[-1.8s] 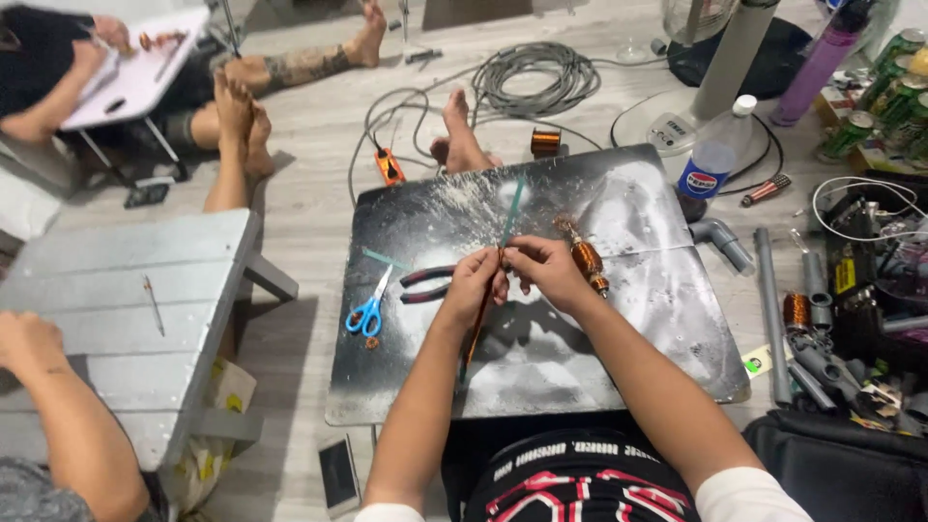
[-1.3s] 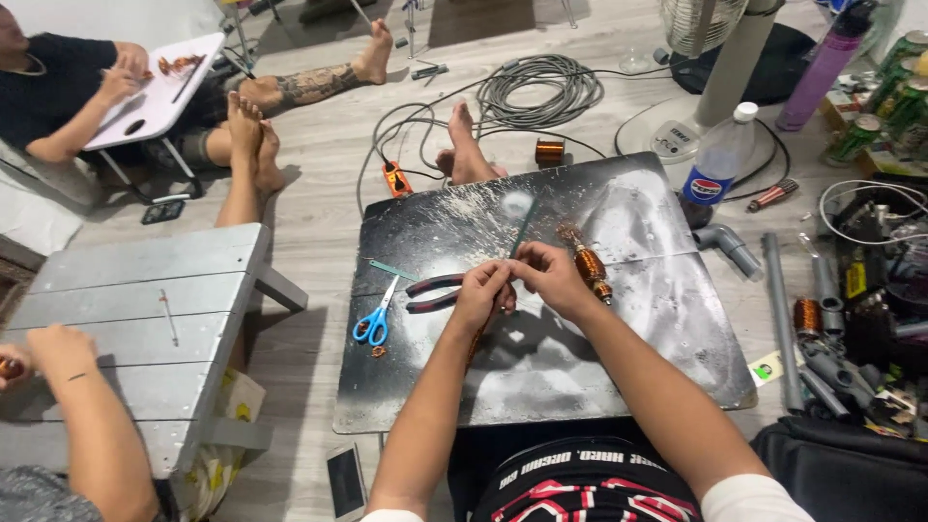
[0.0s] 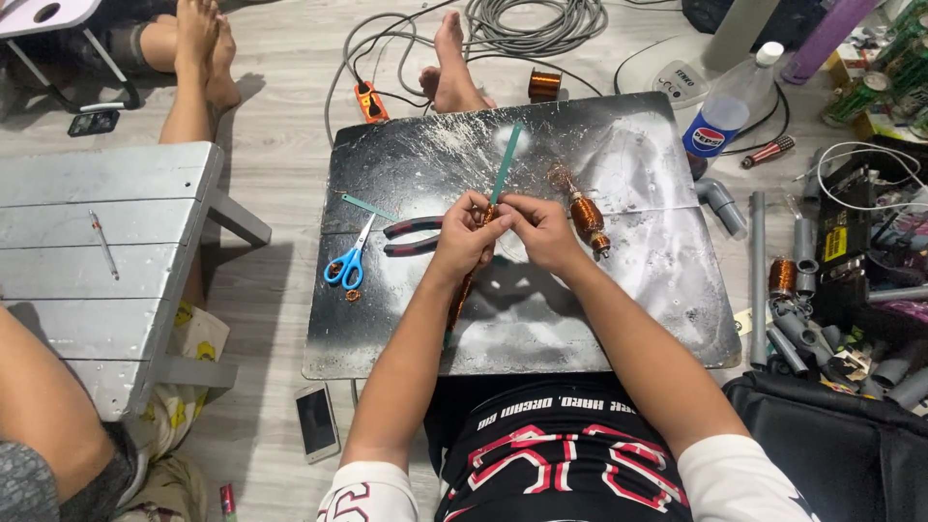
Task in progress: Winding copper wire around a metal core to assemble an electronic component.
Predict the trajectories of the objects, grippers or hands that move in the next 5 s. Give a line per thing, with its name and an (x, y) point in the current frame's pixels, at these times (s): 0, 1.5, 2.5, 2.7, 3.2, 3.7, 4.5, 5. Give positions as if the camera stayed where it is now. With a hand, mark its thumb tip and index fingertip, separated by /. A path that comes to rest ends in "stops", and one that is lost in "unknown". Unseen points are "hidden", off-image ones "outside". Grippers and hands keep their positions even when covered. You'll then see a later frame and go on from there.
left hand: (506, 218)/(487, 213) (511, 217)/(502, 219) (489, 201)/(498, 216) (495, 207)/(494, 216) (491, 199)/(497, 214) (512, 222)/(507, 221) (510, 210)/(503, 209) (506, 207)/(502, 218)

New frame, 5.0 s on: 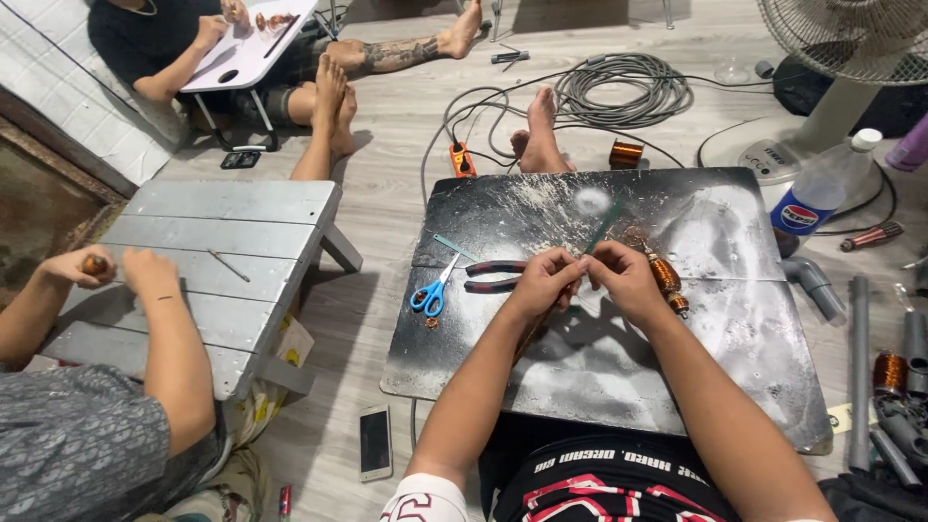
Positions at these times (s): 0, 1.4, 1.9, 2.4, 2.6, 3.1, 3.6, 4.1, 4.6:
left hand: (583, 259)/(578, 269) (573, 260)/(559, 257) (569, 256)/(568, 267) (572, 260)/(568, 260) (572, 263)/(567, 258) (566, 258)/(572, 255) (570, 258)/(575, 254) (574, 256)/(575, 253) (567, 252)/(571, 246)

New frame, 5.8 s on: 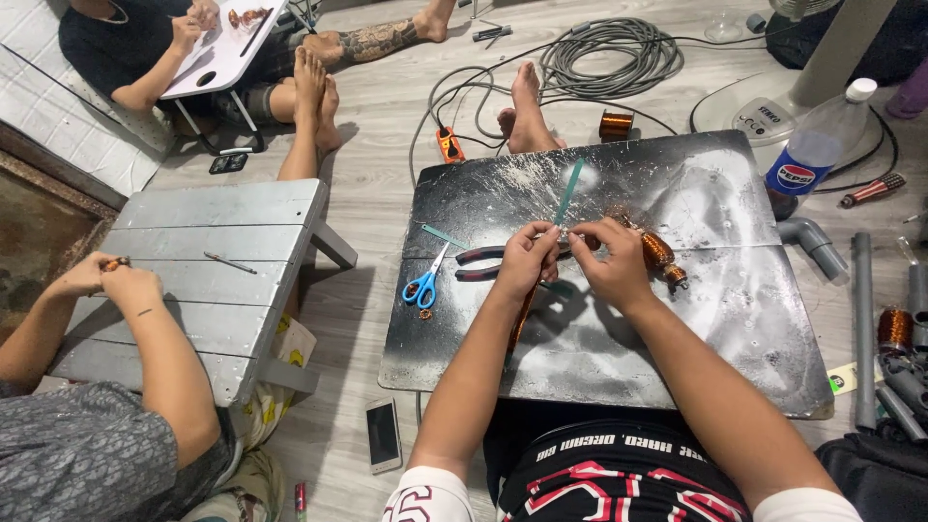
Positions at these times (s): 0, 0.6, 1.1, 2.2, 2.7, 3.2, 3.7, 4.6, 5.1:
left hand: (553, 229)/(554, 230) (558, 237)/(550, 235) (548, 225)/(563, 225) (545, 225)/(560, 228) (553, 234)/(545, 230) (557, 231)/(560, 232) (554, 231)/(561, 238) (558, 230)/(573, 241) (565, 240)/(568, 253)

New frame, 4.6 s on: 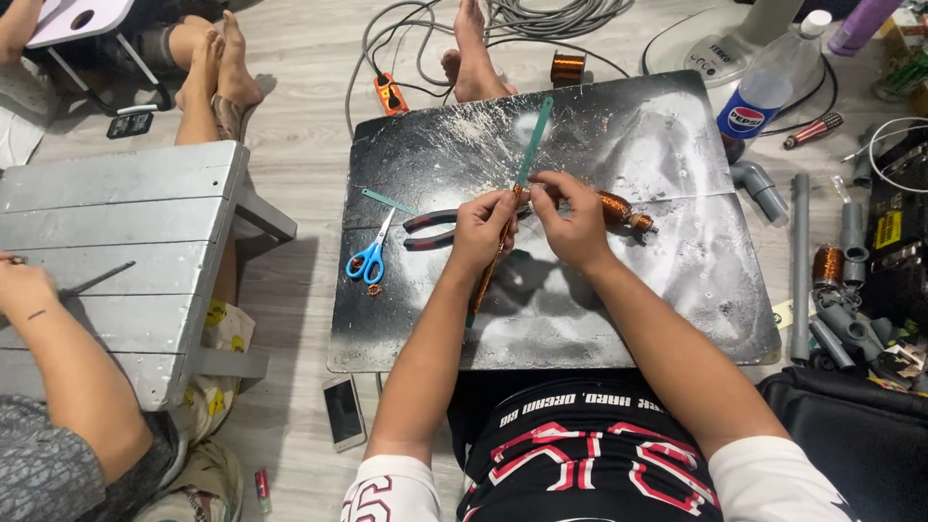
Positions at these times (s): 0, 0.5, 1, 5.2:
left hand: (510, 192)/(525, 203) (518, 202)/(521, 216) (498, 242)/(506, 241) unknown
right hand: (531, 187)/(528, 181) (532, 196)/(522, 186) (539, 182)/(531, 186) (513, 207)/(514, 210)

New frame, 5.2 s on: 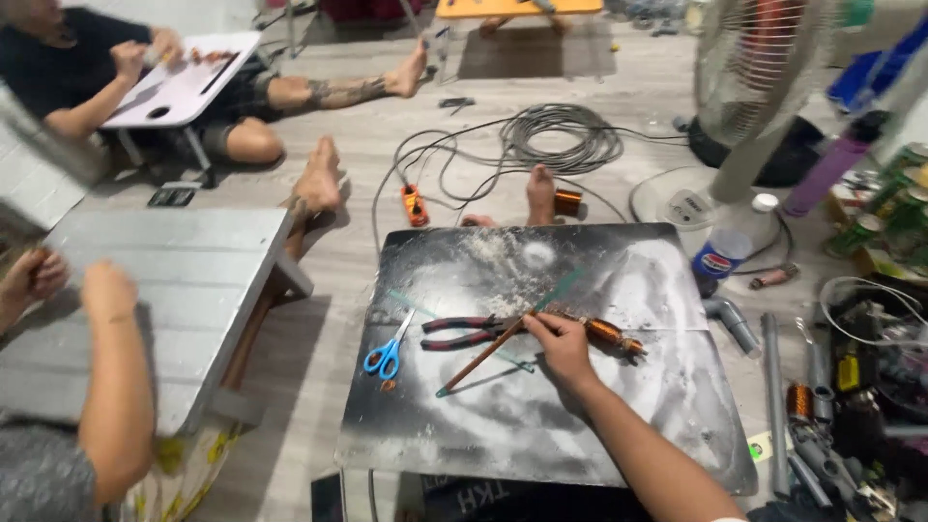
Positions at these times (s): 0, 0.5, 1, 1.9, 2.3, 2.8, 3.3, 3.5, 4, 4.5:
green saw blade wrapped with copper wire: (512, 329) (517, 338) (521, 345) (498, 336) (502, 341) (501, 341) (507, 345) (505, 350) (502, 360) (507, 357)
right hand: (519, 323)/(519, 325) (528, 337)/(525, 333) (532, 338)/(529, 327) (522, 337)/(517, 335) (530, 334)/(523, 339) (527, 337)/(523, 344) (526, 336)/(520, 342) (525, 335)/(521, 336) (523, 336)/(515, 326) (520, 335)/(516, 328)

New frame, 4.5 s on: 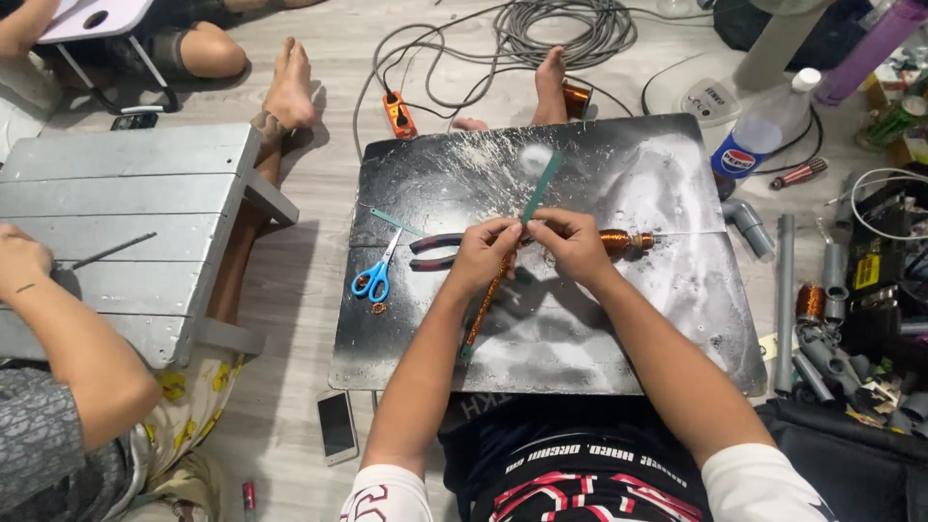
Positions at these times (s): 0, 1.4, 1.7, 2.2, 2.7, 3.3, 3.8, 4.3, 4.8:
green saw blade wrapped with copper wire: (512, 249) (503, 231) (485, 233) (473, 234) (477, 234) (457, 231) (442, 237) (448, 246) (448, 248)
left hand: (518, 223)/(526, 228) (513, 223)/(509, 210) (487, 210)/(494, 214) (475, 206)/(482, 211) (480, 208)/(484, 215) (458, 201)/(462, 207) (445, 204)/(451, 211) (456, 214)/(449, 209) (453, 218)/(451, 218)
right hand: (526, 225)/(520, 218) (538, 226)/(531, 193) (550, 221)/(531, 206) (556, 231)/(550, 226) (537, 246)/(537, 239) (536, 244)/(539, 236) (546, 230)/(549, 225) (566, 209)/(565, 206) (618, 172)/(621, 172)

